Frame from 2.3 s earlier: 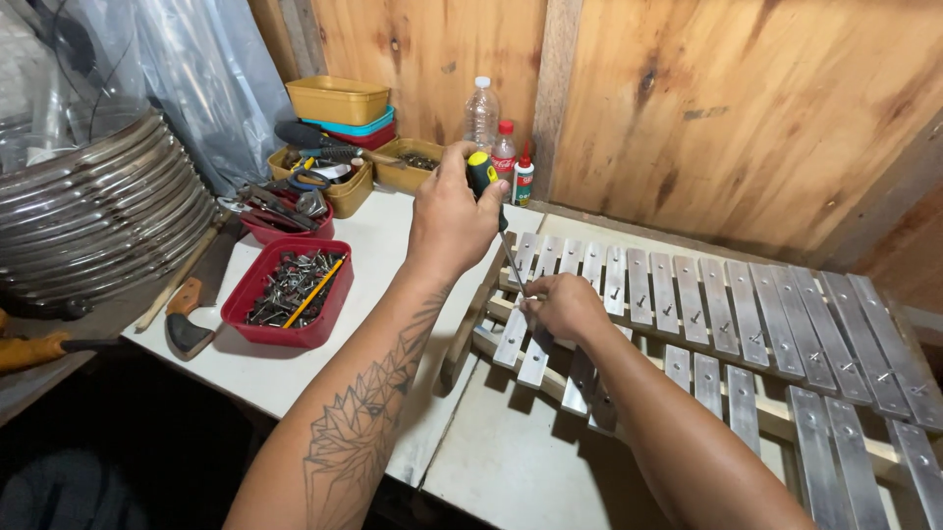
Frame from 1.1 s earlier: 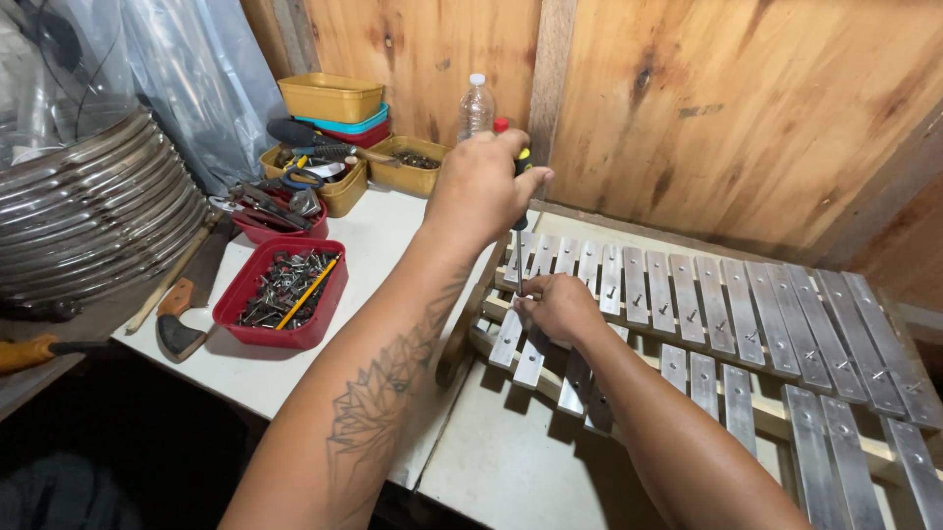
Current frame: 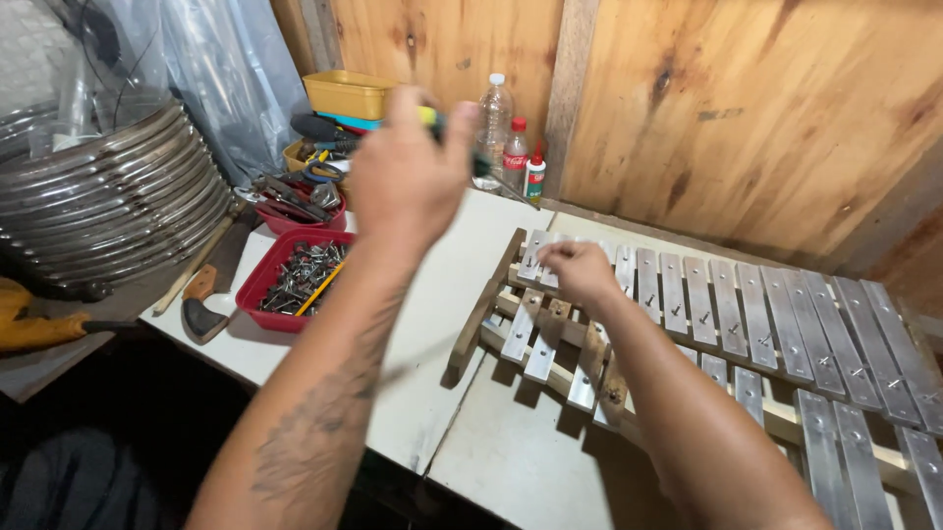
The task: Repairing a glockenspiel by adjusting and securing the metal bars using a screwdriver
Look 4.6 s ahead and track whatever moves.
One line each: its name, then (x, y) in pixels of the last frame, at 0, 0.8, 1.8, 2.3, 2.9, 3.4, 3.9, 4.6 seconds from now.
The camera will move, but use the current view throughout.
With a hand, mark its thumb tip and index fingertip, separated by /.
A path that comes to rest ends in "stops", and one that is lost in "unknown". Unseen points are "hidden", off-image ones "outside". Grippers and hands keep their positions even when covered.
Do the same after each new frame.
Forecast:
yellow and black screwdriver: (474, 159) hidden hidden hidden outside outside outside outside
red plastic tub of screws: (292, 280) (303, 282) (349, 327) (342, 315) stops
left hand: (465, 107)/(429, 119) (255, 514)/(274, 523) unknown
right hand: (541, 255)/(537, 257) (334, 322)/(325, 294) (349, 345)/(344, 291) outside outside outside (898, 374)/(897, 358) (906, 370)/(903, 357)

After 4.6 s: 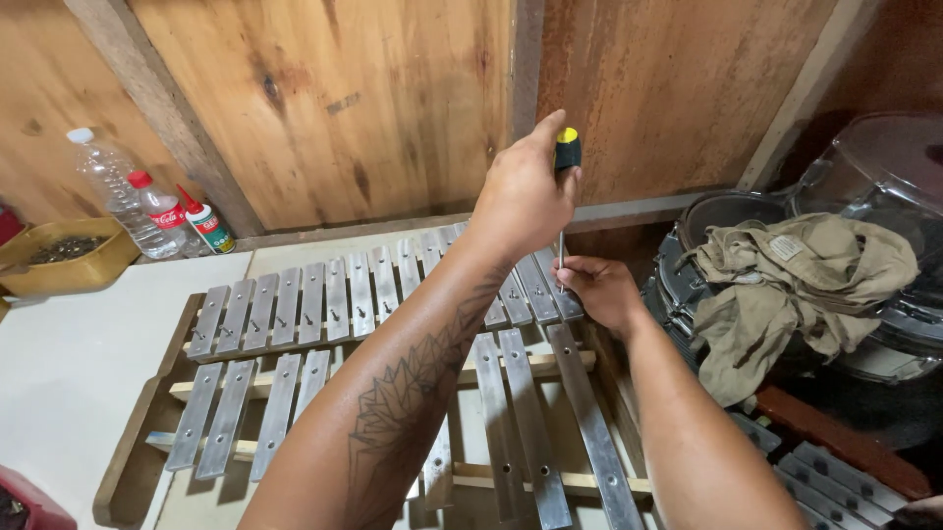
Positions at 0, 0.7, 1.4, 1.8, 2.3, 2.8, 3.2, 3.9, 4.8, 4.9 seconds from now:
yellow and black screwdriver: (564, 194) (568, 199) (571, 200) (572, 190) (521, 189) (519, 189) (522, 188) (542, 186) (553, 193) (553, 197)
handful of metal screws: (561, 286) (564, 288) (563, 286) (566, 280) (557, 280) (549, 281) (543, 282) stops
left hand: (573, 169)/(565, 115) (584, 164)/(581, 120) (600, 164)/(567, 137) (581, 184)/(575, 130) (530, 168)/(514, 120) (528, 172)/(509, 126) (531, 174)/(514, 125) (548, 174)/(545, 114) (575, 186)/(545, 148) (578, 192)/(551, 141)
right hand: (559, 271)/(555, 261) (553, 277)/(559, 264) (552, 277)/(553, 265) (559, 277)/(553, 262) (562, 264)/(568, 241) (579, 270)/(562, 258) (553, 278)/(541, 269) (537, 280)/(538, 268) (532, 277)/(530, 265) (531, 280)/(529, 267)

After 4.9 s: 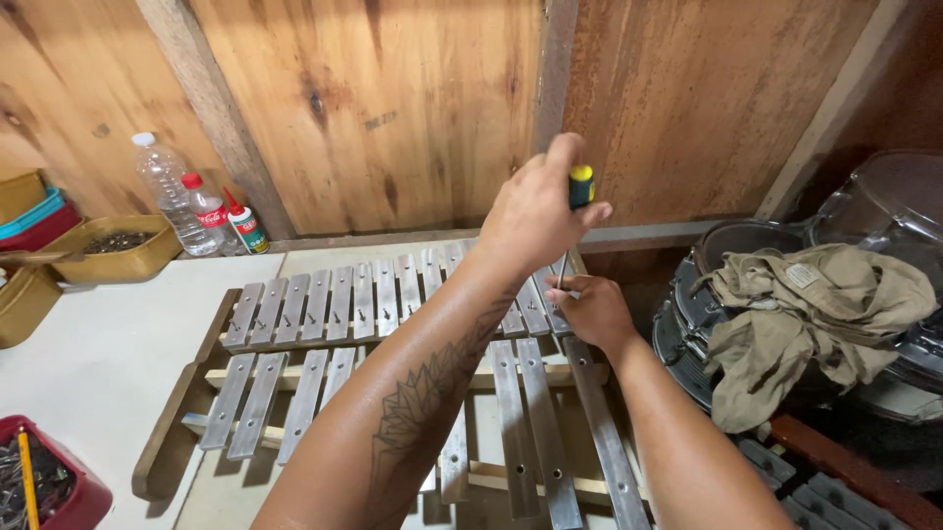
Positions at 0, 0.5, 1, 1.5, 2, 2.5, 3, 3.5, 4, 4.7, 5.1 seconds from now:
yellow and black screwdriver: (576, 212) (544, 194) (526, 200) (532, 197) (548, 200) (538, 216) (527, 267) (497, 253) (498, 253) (502, 230) (517, 203)
handful of metal screws: (557, 297) (571, 285) (626, 297) (582, 298) (533, 300) (535, 291) (533, 302) (604, 297) (590, 298) (540, 298) (512, 297)
left hand: (600, 209)/(577, 161) (557, 184)/(543, 156) (535, 194)/(524, 164) (539, 201)/(535, 159) (574, 180)/(531, 177) (581, 210)/(573, 143) (555, 206)/(546, 178) (504, 191)/(490, 175) (505, 191)/(492, 173) (508, 178)/(502, 141) (528, 196)/(528, 159)
right hand: (549, 294)/(548, 281) (557, 287)/(561, 269) (626, 276)/(621, 264) (569, 287)/(561, 277) (529, 292)/(535, 278) (531, 287)/(527, 283) (526, 304)/(527, 292) (603, 276)/(591, 268) (583, 275)/(573, 273) (538, 284)/(534, 279) (506, 295)/(506, 287)

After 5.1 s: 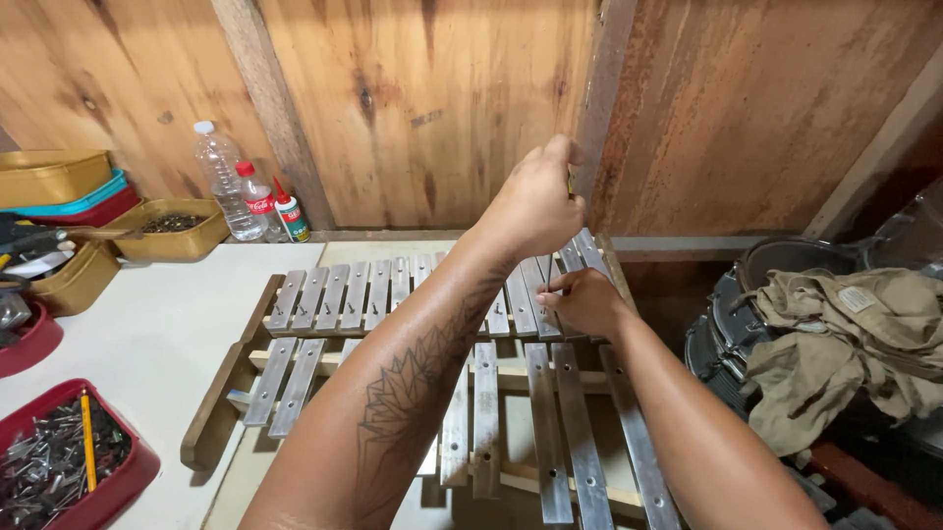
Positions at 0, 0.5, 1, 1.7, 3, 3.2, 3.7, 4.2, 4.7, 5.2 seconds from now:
yellow and black screwdriver: (564, 206) (567, 203) (551, 202) (497, 198) (511, 196) (506, 198) (492, 264) (460, 261) stops
handful of metal screws: (547, 300) (542, 303) (541, 305) (630, 288) (502, 305) (498, 300) (498, 295) (500, 303) (552, 280) hidden
left hand: (576, 199)/(578, 163) (588, 196)/(572, 164) (561, 201)/(542, 170) (502, 201)/(489, 174) (525, 197)/(504, 176) (536, 188)/(491, 190) (528, 213)/(503, 173) (463, 214)/(462, 177) stops
right hand: (541, 298)/(541, 290) (536, 303)/(543, 294) (536, 305)/(535, 293) (634, 265)/(621, 268) (496, 300)/(503, 293) (490, 292)/(499, 290) (492, 293)/(489, 291) (497, 305)/(499, 304) (551, 257)/(545, 261) (492, 284)/(489, 287)

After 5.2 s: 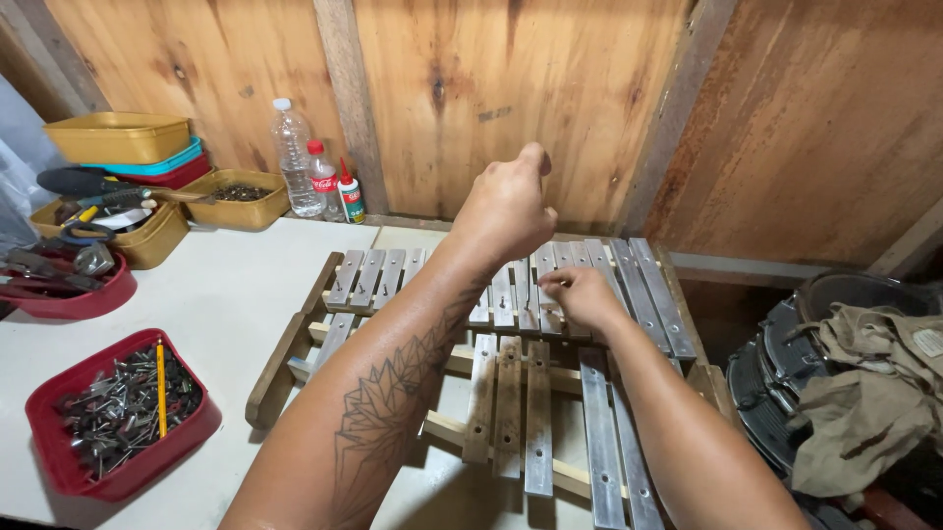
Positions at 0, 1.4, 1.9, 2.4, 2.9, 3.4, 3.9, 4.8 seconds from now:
yellow and black screwdriver: (529, 261) (527, 247) (496, 251) (518, 200) (500, 254) (467, 246) (463, 242) (481, 195)
handful of metal screws: hidden hidden (575, 281) (508, 292) (504, 291) (535, 278) (564, 266) (483, 289)
left hand: (543, 212)/(542, 173) (545, 207)/(546, 161) (508, 206)/(502, 161) (534, 184)/(521, 149) (542, 203)/(537, 149) (477, 193)/(476, 158) (470, 198)/(466, 166) (487, 197)/(505, 154)
right hand: (545, 284)/(540, 287) (523, 301)/(528, 291) (572, 256)/(568, 259) (501, 288)/(508, 279) (495, 284)/(495, 280) (510, 277)/(513, 280) (565, 241)/(557, 239) (476, 292)/(477, 289)

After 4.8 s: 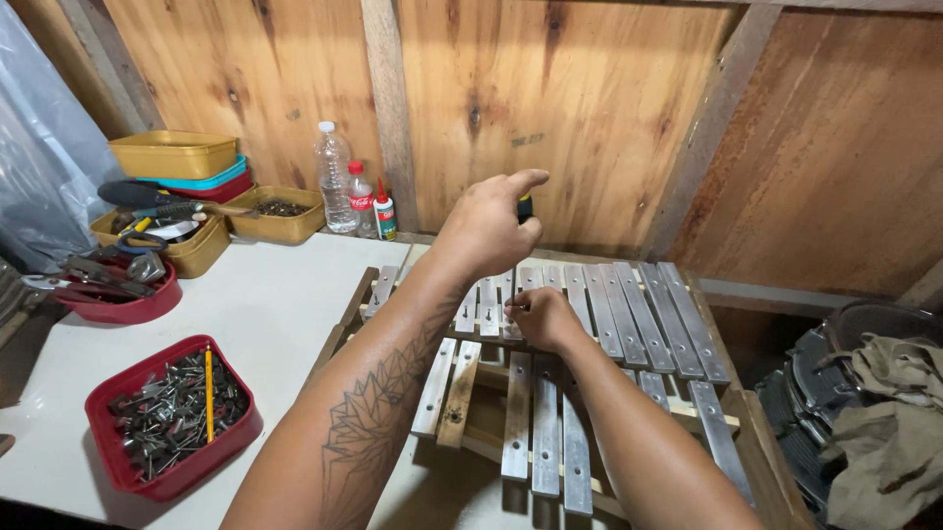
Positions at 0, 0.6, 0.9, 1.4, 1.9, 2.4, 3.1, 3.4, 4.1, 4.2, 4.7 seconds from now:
yellow and black screwdriver: (523, 218) (512, 227) (474, 219) (473, 226) (489, 229) (490, 228) (465, 219) (457, 221) stops
handful of metal screws: (513, 308) (517, 318) (558, 283) (535, 307) (493, 306) (488, 308) (497, 308) (539, 286) (529, 298) (530, 299) (508, 301)
left hand: (530, 220)/(547, 180) (528, 208)/(492, 193) (486, 194)/(454, 179) (483, 204)/(453, 190) (497, 209)/(486, 182) (511, 212)/(488, 180) (470, 210)/(466, 173) (462, 213)/(455, 179) stops
right hand: (506, 311)/(506, 308) (512, 319)/(517, 316) (554, 255)/(552, 268) (521, 285)/(521, 286) (485, 308)/(488, 301) (485, 308)/(489, 300) (490, 311)/(493, 308) (537, 266)/(529, 265) (522, 261)/(526, 275) (522, 265)/(527, 277) (482, 291)/(482, 289)

